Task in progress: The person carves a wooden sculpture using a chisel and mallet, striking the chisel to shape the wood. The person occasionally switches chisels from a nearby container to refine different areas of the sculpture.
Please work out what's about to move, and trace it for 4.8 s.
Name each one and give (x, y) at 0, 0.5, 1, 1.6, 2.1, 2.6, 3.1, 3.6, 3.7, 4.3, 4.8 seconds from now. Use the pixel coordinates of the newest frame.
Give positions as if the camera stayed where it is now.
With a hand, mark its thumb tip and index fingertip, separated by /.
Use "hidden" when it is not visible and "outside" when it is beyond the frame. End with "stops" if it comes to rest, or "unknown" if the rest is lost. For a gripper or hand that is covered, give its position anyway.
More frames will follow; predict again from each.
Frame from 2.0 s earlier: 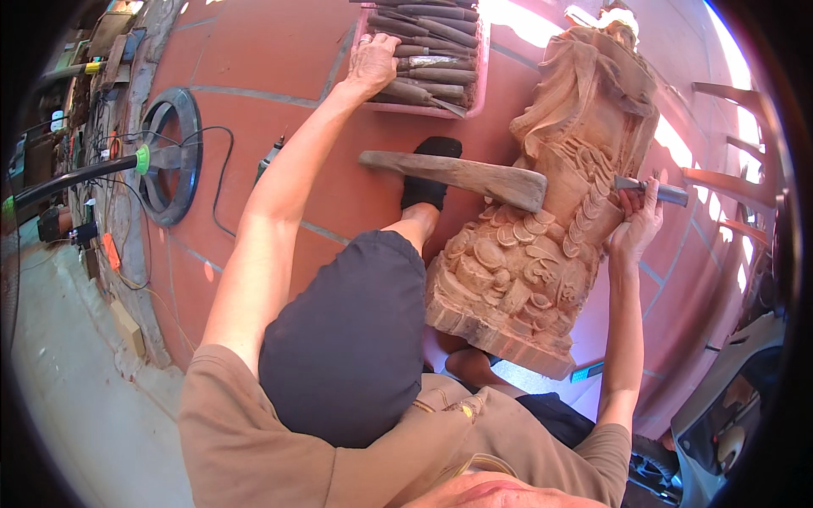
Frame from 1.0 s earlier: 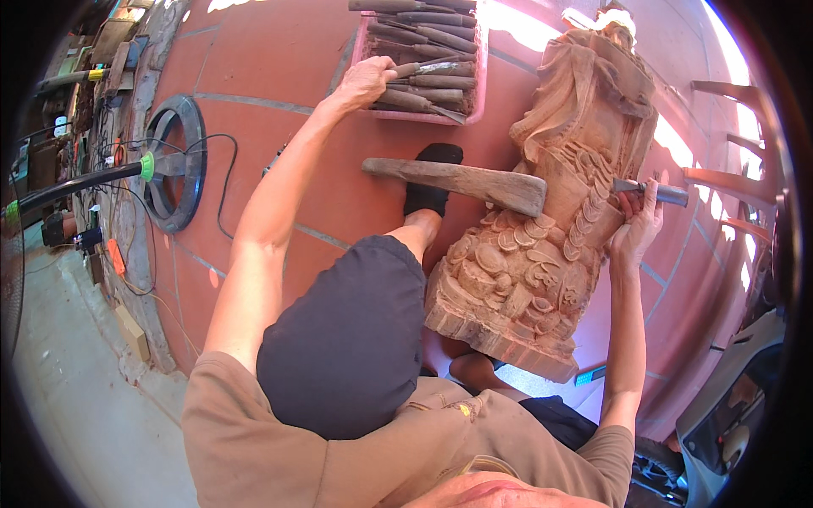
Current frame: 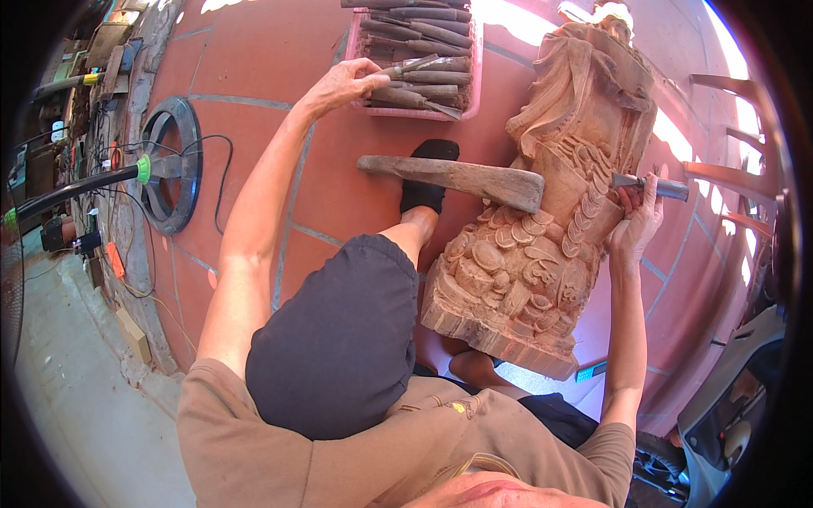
slim wooden-handled chisel: (396, 71) (384, 86) (383, 60) (394, 54) (407, 53) (407, 53) (407, 53) (407, 53) (407, 53) (407, 53) hidden
left hand: (384, 78)/(382, 80) (378, 83)/(383, 100) (376, 68)/(372, 64) (380, 66)/(376, 50) (385, 51)/(387, 42) (363, 76)/(365, 69) (359, 74)/(361, 67) (361, 73)/(366, 69) (362, 72)/(367, 69) (372, 72)/(379, 68) (393, 80)/(384, 80)

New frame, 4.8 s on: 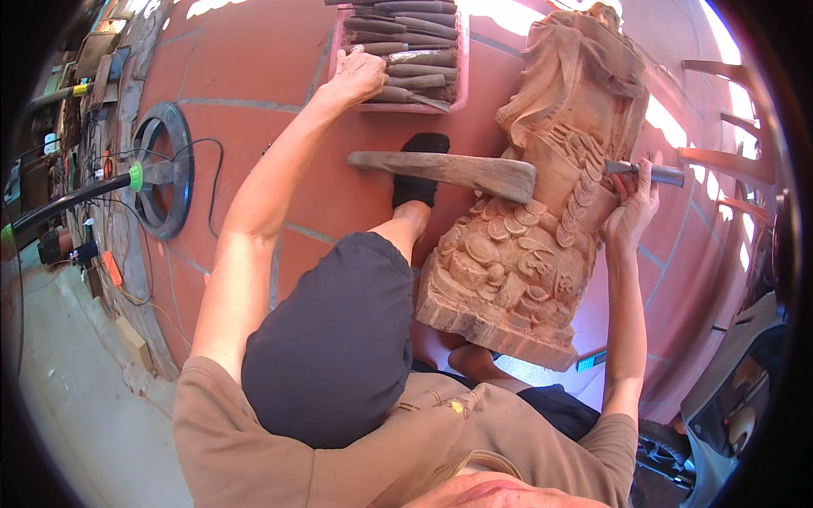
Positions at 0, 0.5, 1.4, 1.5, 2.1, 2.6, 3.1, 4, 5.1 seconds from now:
left hand: (381, 76)/(372, 76) (385, 83)/(373, 79) (367, 62)/(362, 58) (366, 58)/(362, 40) (383, 92)/(388, 66) (389, 88)/(382, 69) (363, 58)/(354, 52) (432, 94)/(433, 77) (348, 25)/(362, 31)

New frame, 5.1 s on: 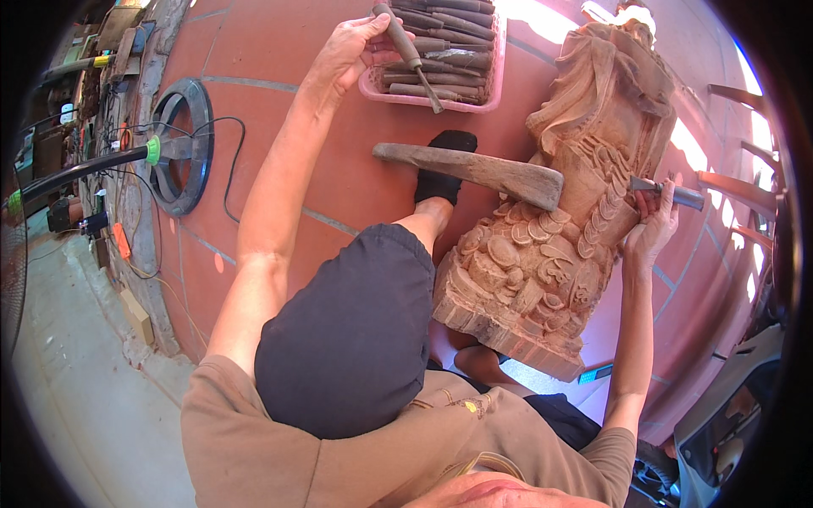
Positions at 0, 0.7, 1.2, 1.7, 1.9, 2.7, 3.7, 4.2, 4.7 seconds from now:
long wooden mallet: (471, 168) (471, 168) (471, 168) (471, 168) (471, 168) (460, 164) (532, 114) (705, 161) (675, 161)
wide dark chisel: (668, 192) (531, 72) (442, 56) hidden hidden hidden hidden hidden hidden
narrow wooden-handled gouge: (410, 57) (342, 58) (391, 70) (534, 146) (664, 217) (686, 184) (662, 160) stops
left hand: (387, 15)/(400, 23) (316, 24)/(325, 28) (364, 28)/(375, 34) (534, 91)/(537, 91) (535, 134)/(541, 118) (426, 182)/(434, 150) (491, 172)/(491, 117) (672, 164)/(659, 121) (629, 175)/(642, 107)
right hand: (669, 183)/(676, 177) (540, 101)/(538, 75) (451, 80)/(449, 71) (513, 153)/(527, 144) (647, 242)/(644, 222) (683, 181)/(679, 161) (651, 161)/(654, 140) (650, 162)/(654, 140) (647, 163)/(648, 149)

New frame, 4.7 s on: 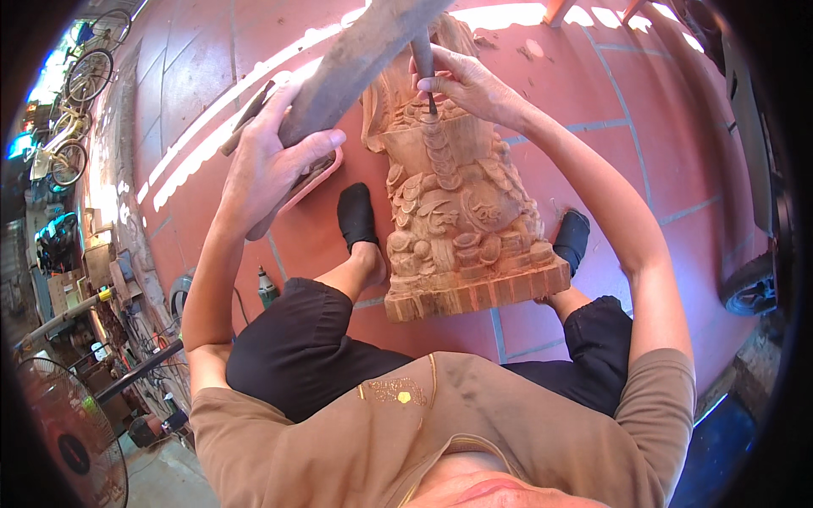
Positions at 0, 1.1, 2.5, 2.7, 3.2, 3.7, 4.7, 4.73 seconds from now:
long wooden mallet: (324, 95) (308, 104) (313, 104) (355, 108) (355, 104) (307, 105) (319, 107) (314, 106)
narrow wooden-handled gouge: (426, 66) (427, 68) (446, 81) (440, 90) (447, 86) (439, 82) (424, 91) (422, 92)
left hand: (337, 132)/(321, 85) (331, 125)/(314, 80) (335, 148)/(306, 84) (353, 162)/(330, 91) (352, 161)/(329, 90) (328, 144)/(295, 77) (331, 150)/(303, 96) (329, 148)/(299, 94)
right hand: (419, 81)/(415, 72) (422, 83)/(417, 75) (441, 100)/(427, 86) (435, 106)/(426, 95) (440, 101)/(434, 91) (433, 103)/(422, 88) (417, 115)/(411, 96) (415, 115)/(409, 95)

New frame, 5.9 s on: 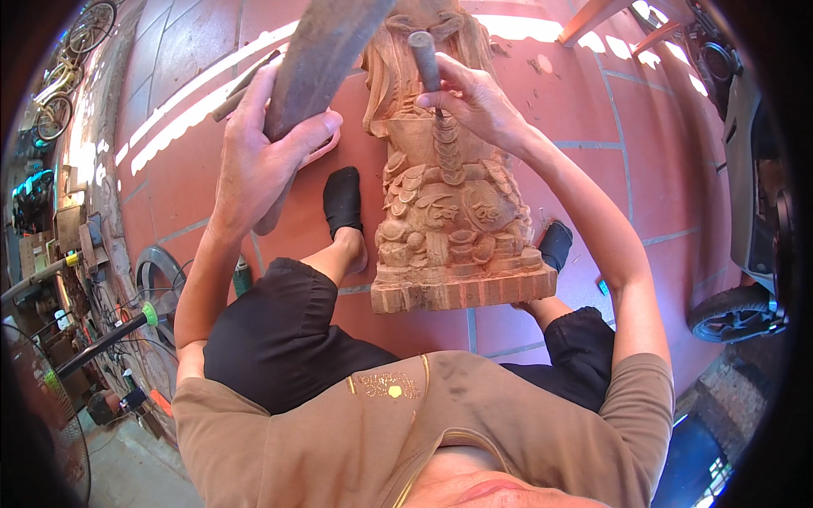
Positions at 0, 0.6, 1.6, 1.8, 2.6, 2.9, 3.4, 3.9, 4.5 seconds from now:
long wooden mallet: (304, 86) (301, 81) (311, 82) (345, 88) (314, 80) (330, 80) (363, 84) (374, 88) (383, 89)
narrow wooden-handled gouge: (431, 77) (417, 75) (428, 74) (434, 70) (442, 77) (441, 77) (440, 77) (446, 85) (453, 88)
left hand: (334, 117)/(316, 71) (335, 116)/(311, 73) (351, 118)/(326, 80) (353, 133)/(334, 93) (350, 117)/(325, 78) (360, 128)/(331, 82) (368, 141)/(349, 93) (375, 146)/(358, 95) (383, 146)/(364, 90)
right hand: (422, 101)/(420, 75) (409, 96)/(418, 74) (418, 95)/(428, 75) (422, 91)/(423, 66) (429, 100)/(429, 79) (430, 100)/(430, 79) (430, 102)/(428, 80) (435, 99)/(435, 82) (443, 101)/(442, 89)

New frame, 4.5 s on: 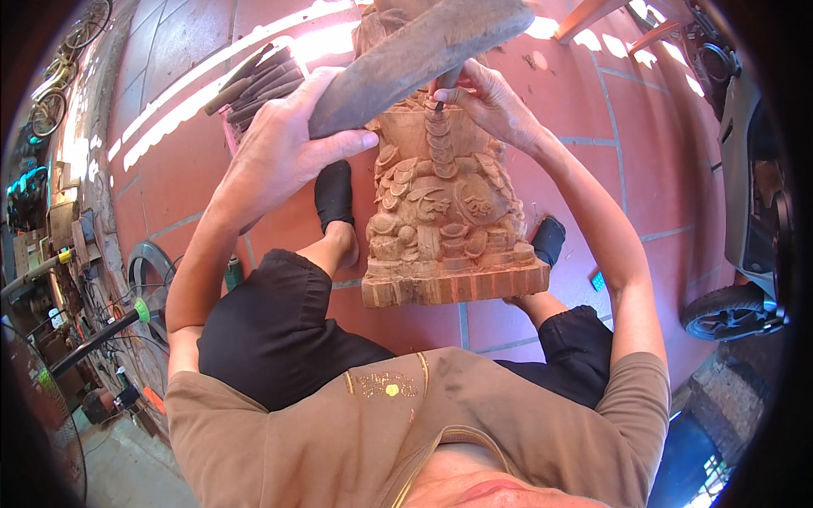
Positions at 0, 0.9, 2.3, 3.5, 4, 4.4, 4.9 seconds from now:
long wooden mallet: (373, 80) (368, 77) (371, 79) (392, 94) (377, 80) (366, 74) (372, 86)
narrow wooden-handled gouge: (446, 80) (476, 88) (474, 95) (450, 105) (458, 86) (452, 84) (446, 92)
left hand: (373, 137)/(354, 81) (367, 133)/(350, 76) (370, 136)/(353, 78) (379, 149)/(361, 87) (365, 137)/(355, 79) (353, 138)/(342, 77) (355, 144)/(342, 76)
right hand: (435, 94)/(435, 82) (460, 105)/(458, 89) (453, 119)/(453, 105) (439, 115)/(437, 101) (440, 109)/(441, 91) (435, 110)/(436, 91) (433, 113)/(433, 96)

